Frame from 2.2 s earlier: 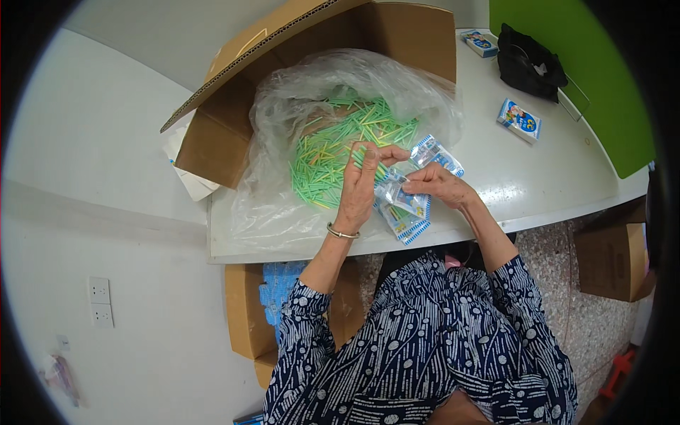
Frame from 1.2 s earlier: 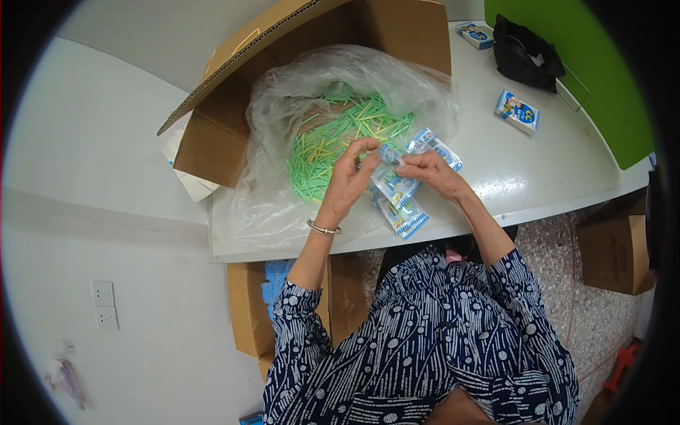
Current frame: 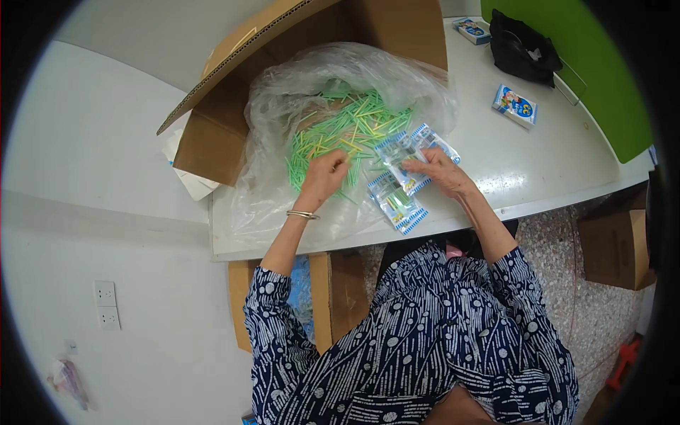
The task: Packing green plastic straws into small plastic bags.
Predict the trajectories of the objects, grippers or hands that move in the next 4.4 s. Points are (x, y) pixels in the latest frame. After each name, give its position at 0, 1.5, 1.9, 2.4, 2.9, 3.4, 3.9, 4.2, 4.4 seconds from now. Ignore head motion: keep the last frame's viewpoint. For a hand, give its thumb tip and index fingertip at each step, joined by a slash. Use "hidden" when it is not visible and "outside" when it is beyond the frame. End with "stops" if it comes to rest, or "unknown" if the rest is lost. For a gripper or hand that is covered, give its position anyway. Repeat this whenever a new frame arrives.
small clear bag with blue striped edges: (403, 163) (397, 179) (398, 177) (395, 179) (398, 181) (398, 176) (398, 195) (403, 205) (396, 206)
small bunch of green and yellow straws: (346, 159) (372, 147) (386, 150) (370, 143) (382, 155) hidden hidden hidden hidden
left hand: (347, 165)/(346, 166) (376, 147)/(364, 124) (380, 149)/(382, 143) (353, 126)/(360, 125) (373, 144)/(382, 145) (387, 166)/(385, 146) (395, 188)/(390, 169) (400, 188)/(392, 161) (404, 180)/(396, 156)
right hand: (405, 165)/(399, 167) (395, 182)/(386, 185) (395, 181)/(386, 182) (396, 177)/(385, 182) (396, 179)/(384, 184) (398, 178)/(389, 180) (423, 163)/(422, 160) (440, 148)/(447, 140) (443, 145)/(447, 139)

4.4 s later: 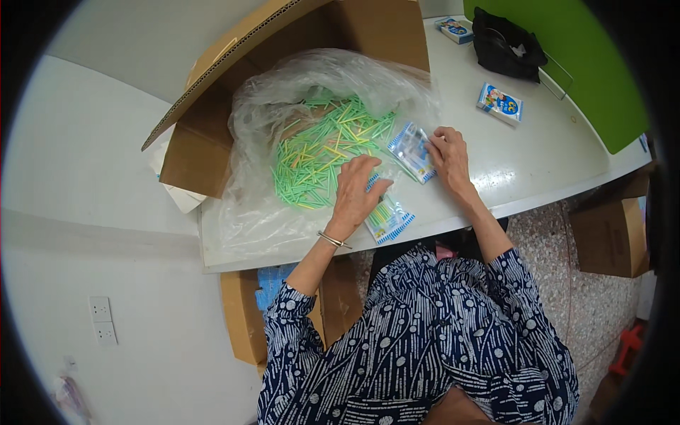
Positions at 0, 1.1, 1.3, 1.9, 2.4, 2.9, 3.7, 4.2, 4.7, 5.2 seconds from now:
small clear bag with blue striped edges: (413, 153) (387, 195) (378, 186) (392, 176) (396, 157) (318, 108) (366, 121) (381, 141) (375, 159) (379, 171)
bunch of green straws: hidden hidden hidden hidden (304, 158) (335, 166) (322, 159) (330, 159) (309, 136) (324, 130)
left hand: (388, 185)/(378, 162) (370, 181)/(369, 175) (341, 177)/(338, 164) (303, 177)/(305, 163) (296, 171)/(294, 157) (344, 155)/(351, 160) (331, 148)/(338, 146) (330, 134)/(335, 141) (310, 125)/(321, 124) (327, 120)/(340, 125)
right hand: (426, 148)/(431, 141) (391, 186)/(407, 190) (393, 183)/(408, 189) (403, 174)/(411, 183) (404, 157)/(406, 168) (326, 113)/(324, 119) (374, 122)/(371, 129) (389, 143)/(385, 150) (383, 159)/(384, 167) (387, 170)/(385, 178)

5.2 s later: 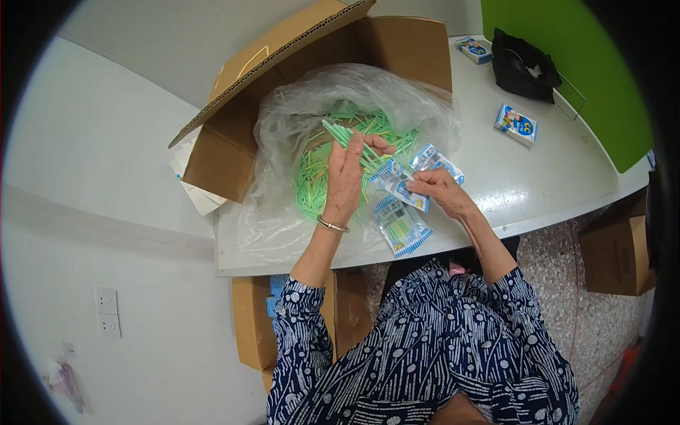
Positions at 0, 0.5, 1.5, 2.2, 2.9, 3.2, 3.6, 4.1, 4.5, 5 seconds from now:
small clear bag with blue striped edges: (402, 186) (404, 194) (408, 196) (396, 187) (401, 192) (408, 206) (403, 218) (400, 232) stops
small clear bag with blue striped edges: (438, 166) (438, 166) (438, 166) (438, 166) (438, 166) (438, 166) (438, 166) (433, 172) (433, 177) (418, 207)
bunch of green straws: (353, 143) (363, 152) (372, 167) (393, 188) (398, 196) (404, 210) (401, 220) (401, 228) stops
left hand: (357, 134)/(368, 140) (372, 145)/(383, 147) (382, 163)/(388, 159) (378, 165)/(370, 148) (392, 177)/(387, 158) (403, 191)/(400, 173) (400, 204)/(399, 188) (411, 189)/(400, 166) (416, 170)/(414, 162) (407, 192)/(407, 186)
right hand: (410, 186)/(406, 194) (409, 192)/(413, 203) (411, 193)/(413, 205) (398, 175)/(389, 172) (398, 199)/(395, 200) (402, 209)/(406, 216) (421, 193)/(424, 192) (446, 165)/(450, 157) (439, 175)/(441, 167) (424, 198)/(432, 199)

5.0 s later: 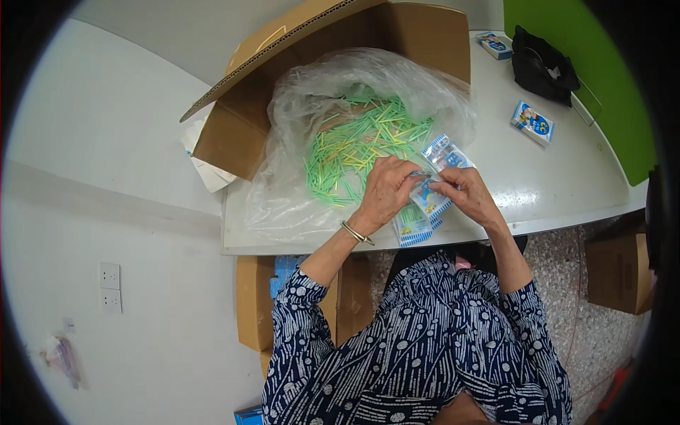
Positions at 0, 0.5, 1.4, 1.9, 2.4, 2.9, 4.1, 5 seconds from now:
small clear bag with blue striped edges: (429, 194) (438, 168) (444, 169) (438, 156) (388, 127) (391, 130) (414, 181) (402, 170)
bunch of yellow and green straws: hidden hidden hidden (330, 123) (359, 139) (364, 143) (376, 140) (401, 171)
left hand: (419, 179)/(419, 173) (352, 159)/(338, 139) (345, 152)/(344, 144) (328, 133)/(323, 126) (368, 135)/(366, 124) (367, 133)/(369, 128) (377, 124)/(401, 135) (385, 156)/(387, 143)
right hand: (435, 187)/(444, 189) (448, 171)/(462, 183) (453, 174)/(460, 186) (442, 162)/(437, 165) (386, 132)/(378, 130) (393, 134)/(386, 130) (419, 183)/(419, 190) (409, 170)/(403, 173)

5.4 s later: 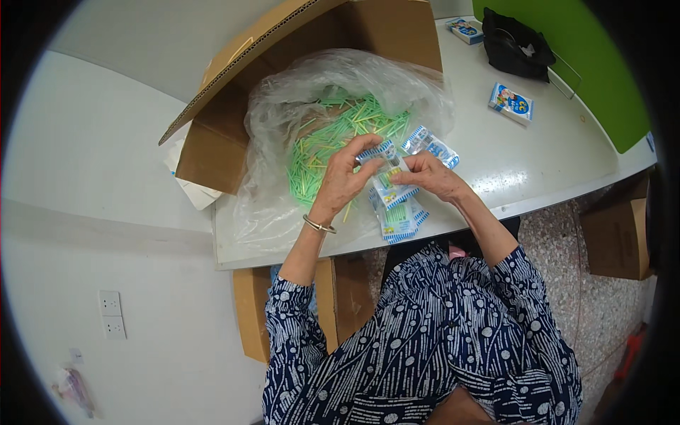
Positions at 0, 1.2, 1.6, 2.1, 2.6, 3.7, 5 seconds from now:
small clear bag with blue striped edges: (387, 174) (391, 213) stops
small clear bag with blue striped edges: (432, 149) (427, 152) (435, 143) (425, 147) (393, 200) (397, 175) (403, 182)
bunch of yellow and green straws: (390, 178) (395, 215) stops
left hand: (381, 163)/(379, 141) (335, 191)/(342, 164) (330, 190)/(359, 168) (325, 199)/(340, 182) (328, 189)/(333, 182) (355, 140)/(364, 140) (363, 141)/(371, 137)
right hand: (393, 181)/(388, 181) (439, 148)/(443, 139) (448, 139)/(452, 128) (437, 147)/(432, 146) (408, 200)/(406, 192) (396, 169)/(397, 172) (401, 170)/(401, 182)

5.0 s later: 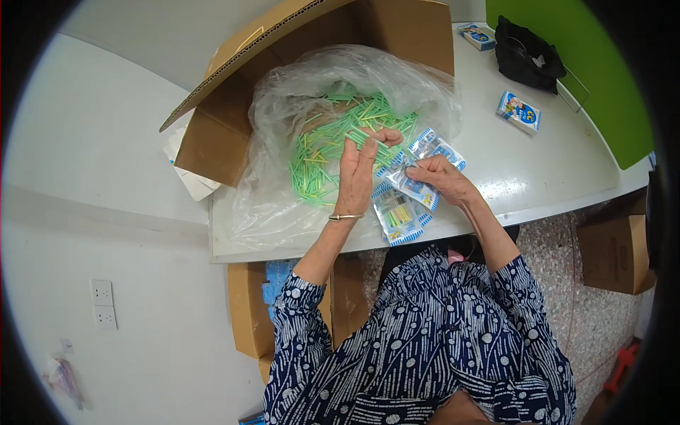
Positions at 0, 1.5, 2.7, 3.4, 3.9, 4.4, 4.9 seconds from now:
small clear bag with blue striped edges: (410, 183) (417, 195) (450, 182) (431, 177) (429, 185) (427, 188) (427, 191)
bunch of green straws: (372, 147) (383, 169) (450, 184) (433, 179) (429, 190) (427, 192) (427, 195)
left hand: (373, 139)/(380, 135) (388, 166)/(393, 164) (382, 160)/(382, 138) (340, 160)/(342, 152) (326, 177)/(327, 174) (334, 184)/(341, 174) (344, 178)/(346, 174)
right hand: (408, 171)/(407, 183) (414, 183)/(411, 196) (449, 185)/(445, 188) (436, 176)/(428, 174) (433, 186)/(425, 187) stops

